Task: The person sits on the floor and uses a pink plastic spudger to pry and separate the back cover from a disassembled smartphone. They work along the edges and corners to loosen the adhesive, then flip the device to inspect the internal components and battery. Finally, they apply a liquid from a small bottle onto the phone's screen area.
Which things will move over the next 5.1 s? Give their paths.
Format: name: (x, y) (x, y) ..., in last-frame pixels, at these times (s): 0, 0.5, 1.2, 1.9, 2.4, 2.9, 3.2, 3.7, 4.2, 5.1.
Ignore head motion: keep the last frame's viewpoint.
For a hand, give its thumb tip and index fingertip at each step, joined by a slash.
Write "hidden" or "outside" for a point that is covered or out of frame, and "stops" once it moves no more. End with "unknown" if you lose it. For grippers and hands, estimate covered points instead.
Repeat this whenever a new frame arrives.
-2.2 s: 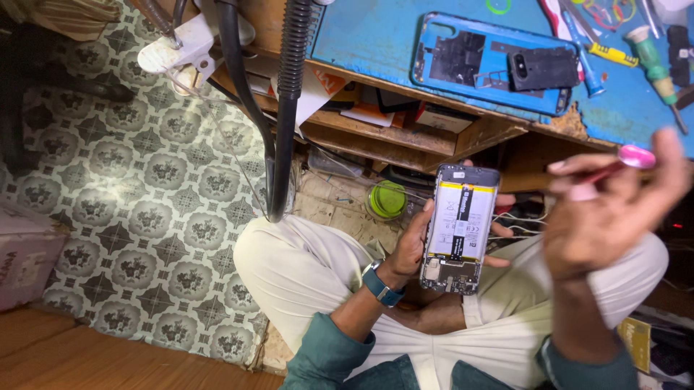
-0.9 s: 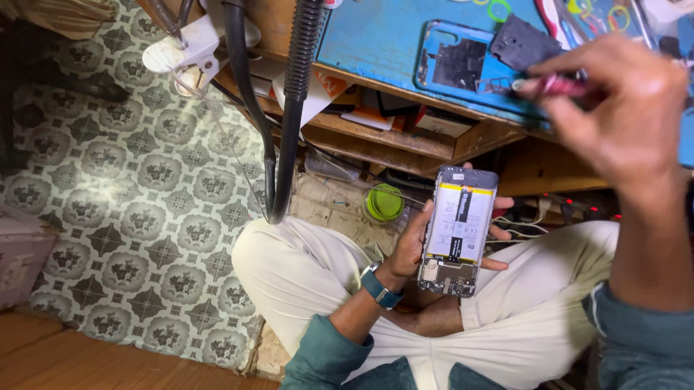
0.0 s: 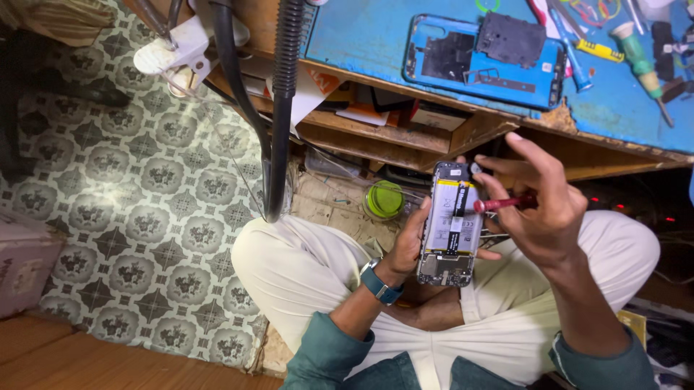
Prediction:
pink-red precision screwdriver: (503, 204) (483, 228) (553, 166) (519, 186) (509, 171) (500, 175) (500, 177) (511, 169) (510, 167) (537, 159)
small round metal magnet: (475, 169) (456, 197) (461, 208) stops
left hand: (426, 196)/(471, 184) (424, 192)/(457, 196) (434, 193)/(490, 195) (446, 208)/(484, 206) (441, 208)/(479, 213) (441, 208)/(480, 199) (438, 210)/(479, 204) (443, 211)/(483, 207) (442, 209)/(487, 208) (440, 208)/(475, 191)
right hand: (483, 177)/(521, 137) (464, 209)/(483, 173) (533, 174)/(612, 156) (495, 187)/(547, 180) (489, 174)/(539, 160) (483, 177)/(530, 161) (479, 181)/(525, 161) (523, 168)/(546, 157) (524, 167)/(543, 153) (508, 173)/(584, 151)

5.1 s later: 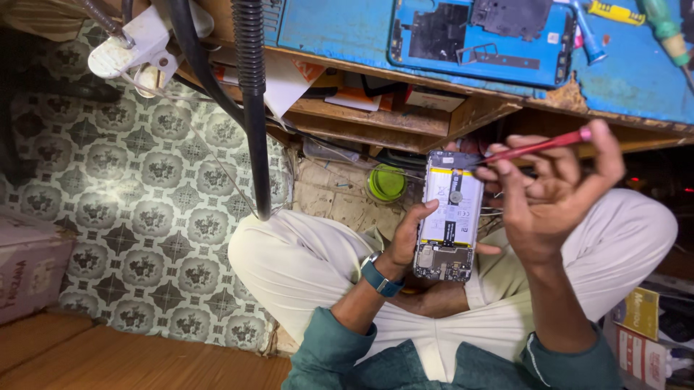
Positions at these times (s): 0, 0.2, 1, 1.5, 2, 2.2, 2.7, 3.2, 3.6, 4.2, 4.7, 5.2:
pink-red precision screwdriver: (537, 146) (553, 140) (505, 189) (495, 186) (535, 157) (516, 172) (508, 161) (501, 170) (502, 173) (506, 155) (538, 140) (481, 216)
small round metal magnet: (455, 197) (454, 199) (472, 170) (453, 192) (460, 201) stops
left hand: (434, 202)/(472, 180) (432, 200)/(482, 175) (418, 188)/(461, 166) (425, 178)/(471, 177) (430, 194)/(471, 182) (435, 192)/(475, 199) (430, 190)/(473, 195) (431, 191)/(480, 183) (431, 191)/(476, 185) (432, 194)/(475, 184) (433, 192)/(475, 188) (429, 194)/(460, 215)
right hand: (506, 162)/(589, 137) (523, 164)/(618, 127) (480, 179)/(542, 143) (510, 184)/(502, 168) (507, 166)/(578, 148) (489, 167)/(541, 155) (487, 163)/(543, 143) (502, 168)/(534, 163) (488, 173)/(524, 159) (500, 164)/(553, 141) (505, 164)/(604, 126) (468, 212)/(482, 173)

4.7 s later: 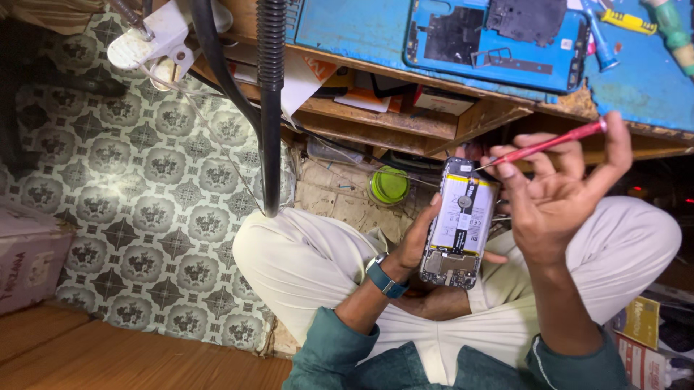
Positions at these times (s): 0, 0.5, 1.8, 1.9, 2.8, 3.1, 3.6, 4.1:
pink-red precision screwdriver: (544, 144) (486, 217) (572, 153) (550, 150) (592, 161) (490, 201) (540, 194) (565, 57)
left hand: (438, 194)/(480, 191) (432, 196)/(463, 218) (437, 198)/(492, 188) (440, 196)/(486, 195) (435, 195)/(497, 188) (439, 194)/(482, 197) (434, 196)/(489, 180) (433, 196)/(487, 171)
right hand: (510, 167)/(610, 131) (473, 213)/(488, 175) (547, 156)/(651, 136) (529, 155)/(609, 128) (562, 179)/(596, 148) (480, 211)/(489, 188) (533, 189)/(531, 170) (565, 68)/(567, 39)

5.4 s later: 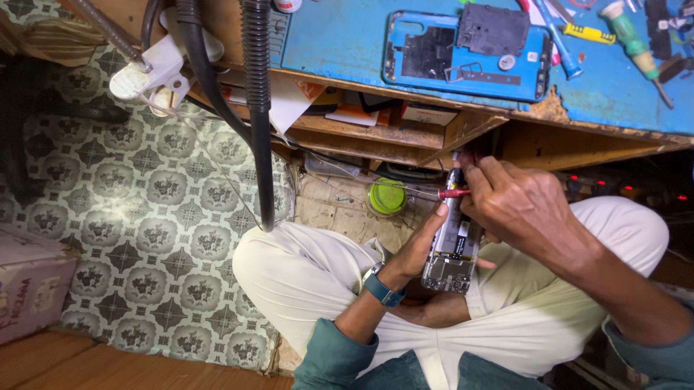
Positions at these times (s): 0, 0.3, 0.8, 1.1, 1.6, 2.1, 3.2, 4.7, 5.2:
opened smartphone body with battery: (453, 236) (452, 233) (456, 237) (453, 230) (448, 226) (444, 226) (445, 219) (444, 236) (417, 201)
pink-red precision screwdriver: (455, 193) (476, 186) (466, 183) (537, 92) outside (519, 93) (596, 54) (596, 54) hidden
black phone speaker module: (459, 173) (465, 174) (465, 173) (469, 137) (479, 50) stops
left hand: (442, 202)/(479, 200) (435, 200)/(482, 210) (444, 203)/(490, 209) (429, 198)/(487, 192) (422, 193)/(478, 185) (409, 191)/(474, 183) (422, 194)/(467, 192) (432, 197)/(478, 201) (364, 189)/(434, 179)
right hand: (472, 195)/(473, 163) (476, 197)/(478, 168) (484, 192)/(486, 168) (533, 114)/(528, 100) (513, 57)/(529, 24) (519, 92)/(527, 84) (467, 187)/(480, 178) (481, 209)/(468, 179) (458, 245)/(478, 221)

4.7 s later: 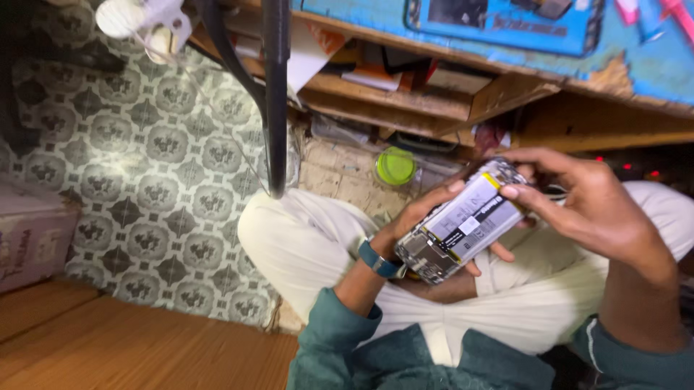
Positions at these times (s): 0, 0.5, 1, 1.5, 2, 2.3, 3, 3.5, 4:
opened smartphone body with battery: (464, 220) (439, 182) (449, 186) (456, 185) (457, 187) (458, 186) (457, 189) (454, 197) (448, 192)
left hand: (455, 177)/(503, 185) (383, 164)/(461, 158) (409, 172)/(465, 167) (420, 172)/(474, 172) (421, 171)/(478, 172) (421, 170)/(478, 171) (414, 160)/(478, 160) (423, 163)/(482, 174) (414, 157)/(476, 171)
right hand: (507, 194)/(496, 160) (477, 230)/(501, 206) (446, 176)/(454, 164) (452, 178)/(458, 167) (456, 176)/(457, 166) (457, 171)/(456, 160) (483, 142)/(483, 125) (463, 134)/(464, 126) (470, 136)/(473, 118)

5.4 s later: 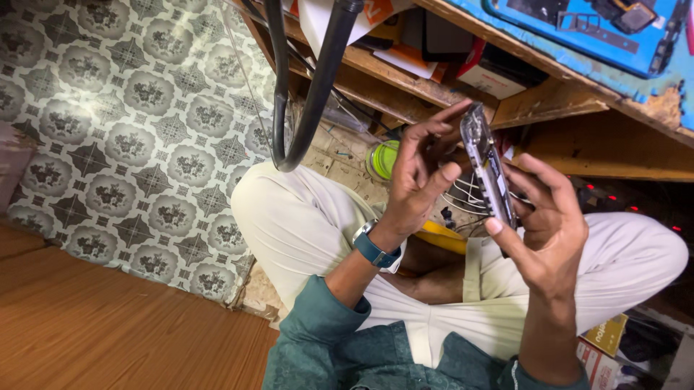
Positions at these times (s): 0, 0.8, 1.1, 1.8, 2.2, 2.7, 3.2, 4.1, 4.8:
opened smartphone body with battery: (489, 175) (492, 188) (468, 168) (484, 165) (584, 200) (512, 195) (454, 179) (463, 184) (460, 184)
yellow-backed phone display panel: hidden (457, 159) (418, 134) (420, 140) (429, 143) (454, 152) (463, 113) hidden outside
left hand: (456, 173)/(447, 128) (462, 190)/(451, 114) (416, 156)/(488, 131) (388, 143)/(449, 123) (385, 132)/(449, 112) (424, 161)/(418, 115) (441, 153)/(470, 146) (441, 143)/(498, 143) (438, 143)/(496, 143)
right hand: (485, 221)/(529, 158) (493, 232)/(538, 174) (451, 209)/(525, 173) (452, 213)/(572, 205) (524, 246)/(659, 226) (497, 237)/(607, 223) (467, 214)/(522, 182) unknown

